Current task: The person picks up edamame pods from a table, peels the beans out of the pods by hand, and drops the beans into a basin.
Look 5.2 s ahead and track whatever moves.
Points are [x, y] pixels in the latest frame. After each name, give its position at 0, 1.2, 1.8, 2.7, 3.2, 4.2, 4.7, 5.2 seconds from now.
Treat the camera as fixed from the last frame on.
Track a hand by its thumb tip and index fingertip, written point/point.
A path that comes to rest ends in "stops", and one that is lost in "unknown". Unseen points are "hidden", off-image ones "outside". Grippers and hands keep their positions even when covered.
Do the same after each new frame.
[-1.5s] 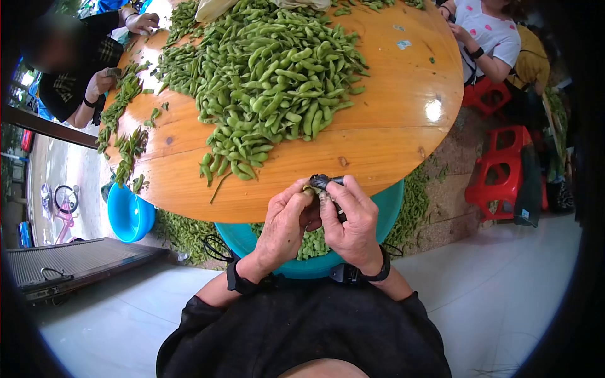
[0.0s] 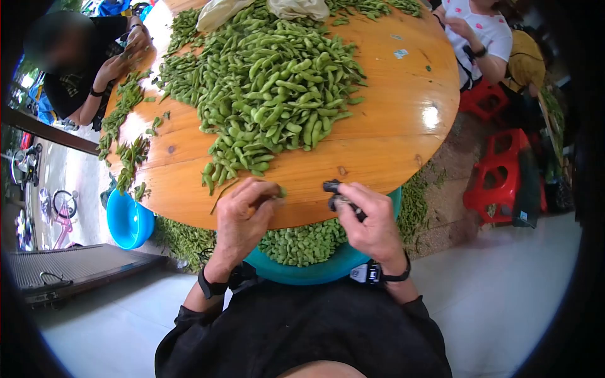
small black pod cutter: [344, 197] [344, 200] [344, 196] [348, 195] [343, 195] [335, 204] [344, 199] [452, 197]
green edamame pod: [281, 193] [327, 199] [325, 197] [324, 192] [319, 196] [320, 197] [327, 199] hidden
left hand: [273, 200]/[271, 190] [330, 208]/[329, 210] [324, 202]/[334, 206] [320, 196]/[321, 192] [311, 196]/[318, 196] [317, 201]/[320, 196] [310, 201]/[317, 188] [253, 174]/[253, 164]
right hand: [341, 203]/[337, 190] [338, 208]/[336, 196] [340, 204]/[338, 190] [341, 206]/[331, 190] [336, 204]/[329, 194] [329, 212]/[330, 198] [343, 204]/[343, 194] [448, 203]/[449, 188]

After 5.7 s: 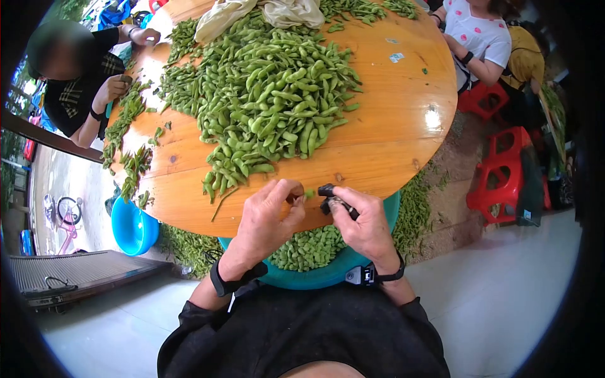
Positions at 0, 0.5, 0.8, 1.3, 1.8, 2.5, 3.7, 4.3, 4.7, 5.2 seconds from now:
small black pod cutter: [339, 199] [343, 199] [343, 205] [344, 209] [335, 205] [437, 217] [455, 193] [347, 202] [344, 208] [350, 211]
green edamame pod: [308, 194] [327, 204] [324, 202] [329, 210] [325, 210] hidden hidden hidden hidden hidden
green edamame pod: hidden hidden hidden hidden hidden hidden hidden [330, 195] [333, 214] [335, 207]
left hand: [297, 202]/[296, 191] [318, 212]/[315, 204] [318, 206]/[309, 189] [321, 212]/[316, 198] [319, 214]/[321, 218] [294, 228]/[303, 216] [251, 178]/[253, 164] [320, 205]/[317, 198] [318, 212]/[320, 203] [326, 209]/[323, 218]
right hand: [336, 205]/[331, 190] [334, 206]/[324, 191] [334, 212]/[325, 199] [336, 219]/[331, 205] [334, 215]/[332, 199] [432, 222]/[429, 210] [447, 192]/[451, 184] [338, 208]/[326, 192] [345, 215]/[332, 202] [344, 215]/[339, 201]

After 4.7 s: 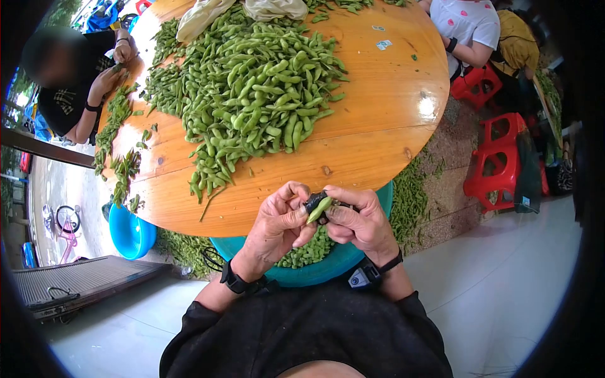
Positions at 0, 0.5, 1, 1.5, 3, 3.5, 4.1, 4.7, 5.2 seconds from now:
small black pod cutter: [331, 202] [337, 205] [347, 198] [340, 201] [391, 194] [367, 203] [375, 200] [357, 220] [355, 225]
green edamame pod: [320, 209] [322, 202] [331, 193] [319, 200] hidden hidden hidden hidden hidden
green edamame pod: hidden hidden hidden hidden hidden [351, 205] [375, 244] [358, 241] [357, 246]
left hand: [303, 208]/[305, 198] [313, 205]/[310, 214] [326, 200]/[323, 204] [320, 200]/[320, 195] [291, 160]/[294, 149] [343, 217]/[344, 209] [373, 257]/[378, 245] [357, 252]/[355, 247] [356, 257]/[354, 252]
right hand: [332, 210]/[318, 197] [331, 210]/[326, 196] [339, 206]/[333, 192] [336, 206]/[332, 194] [388, 197]/[387, 182] [353, 209]/[356, 195] [382, 211]/[380, 203] [364, 262]/[356, 255] [342, 255]/[336, 241]

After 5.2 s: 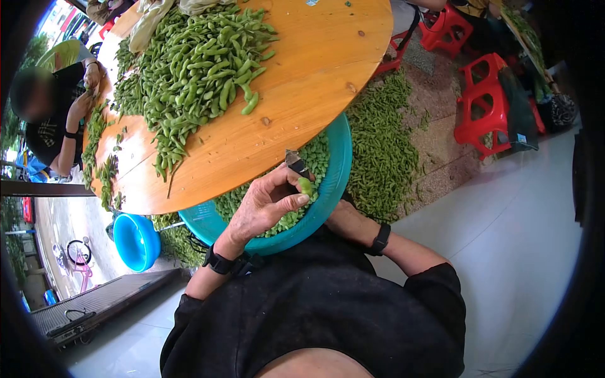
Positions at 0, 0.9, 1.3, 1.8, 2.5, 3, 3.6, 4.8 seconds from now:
small black pod cutter: [298, 164] [261, 172] [263, 164] [256, 162] [257, 164] [274, 147] [278, 150] [261, 151]
green edamame pod: [306, 187] [273, 209] [266, 201] [236, 170] [239, 168] [251, 156] [261, 162] [245, 158]
left hand: [307, 199]/[305, 194] [273, 227]/[272, 212] [265, 215]/[266, 204] [234, 182]/[235, 175] [238, 181]/[228, 175] [249, 170]/[242, 162] [253, 171]/[251, 169] [249, 159]/[253, 148]
right hand: [322, 216]/[312, 201] [267, 183]/[267, 165] [270, 153]/[258, 151] [254, 171]/[242, 159] [249, 172]/[239, 160] [266, 159]/[255, 149] [272, 161]/[260, 150] [264, 168]/[255, 153]

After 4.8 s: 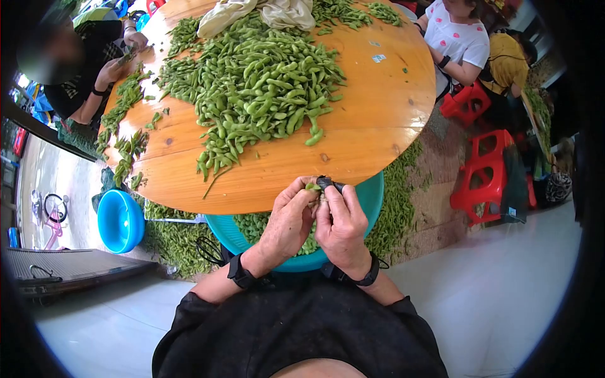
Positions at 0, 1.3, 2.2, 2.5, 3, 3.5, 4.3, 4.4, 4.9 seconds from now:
small black pod cutter: [330, 185] [365, 166] [341, 172] [339, 171] [326, 169] [333, 171] [399, 172] [383, 175] [332, 163]
green edamame pod: [315, 137] [331, 154] [322, 176] [321, 174] [311, 176] [318, 177] hidden hidden hidden
green edamame pod: hidden hidden hidden hidden hidden hidden hidden [311, 128] [315, 159]
left hand: [314, 189]/[320, 180] [326, 159]/[322, 152] [327, 180]/[321, 180] [316, 176]/[317, 182] [312, 174]/[323, 177] [315, 182]/[328, 177] [314, 131]/[305, 128] [307, 136]/[302, 130] [307, 167]/[305, 166]
right hand: [326, 200]/[326, 186] [361, 172]/[354, 158] [335, 177]/[327, 168] [332, 179]/[325, 170] [326, 184]/[325, 168] [333, 182]/[332, 169] [396, 177]/[397, 165] [380, 179]/[378, 165] [325, 165]/[315, 158]

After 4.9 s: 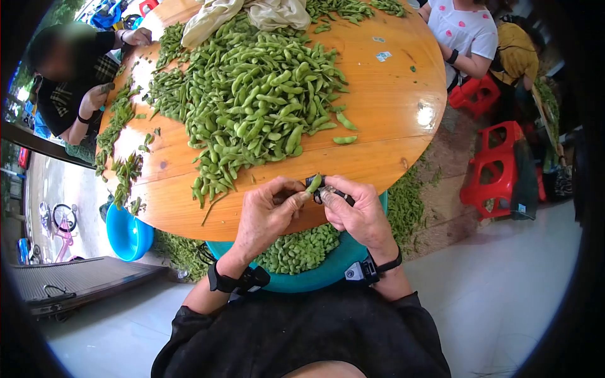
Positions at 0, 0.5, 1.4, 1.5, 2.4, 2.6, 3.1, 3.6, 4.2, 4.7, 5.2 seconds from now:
small black pod cutter: [332, 191] [339, 199] [337, 211] [334, 207] [331, 189] [331, 190] [335, 195] [348, 199] [444, 200] [366, 189] [339, 196]
green edamame pod: [314, 184] [324, 200] [317, 200] [316, 203] [314, 190] [314, 192] [317, 189] [328, 194] hidden hidden hidden
green edamame pod: [345, 140] [345, 140] [345, 140] [345, 140] [345, 140] [345, 140] [345, 140] [345, 140] [347, 140] [344, 186] [321, 197]
left hand: [305, 195]/[303, 192] [311, 207]/[311, 209] [316, 207]/[315, 195] [313, 203]/[315, 195] [311, 196]/[325, 184] [311, 195]/[326, 183] [316, 193]/[330, 194] [324, 205]/[338, 197] [338, 155]/[343, 145] [336, 193]/[334, 184] [317, 207]/[310, 205]
right hand: [324, 195]/[313, 185] [334, 209]/[323, 200] [330, 216]/[327, 204] [330, 212]/[326, 200] [328, 205]/[328, 189] [328, 205]/[329, 190] [332, 203]/[333, 191] [343, 209]/[344, 198] [440, 204]/[443, 190] [360, 196]/[352, 180] [334, 204]/[322, 191]

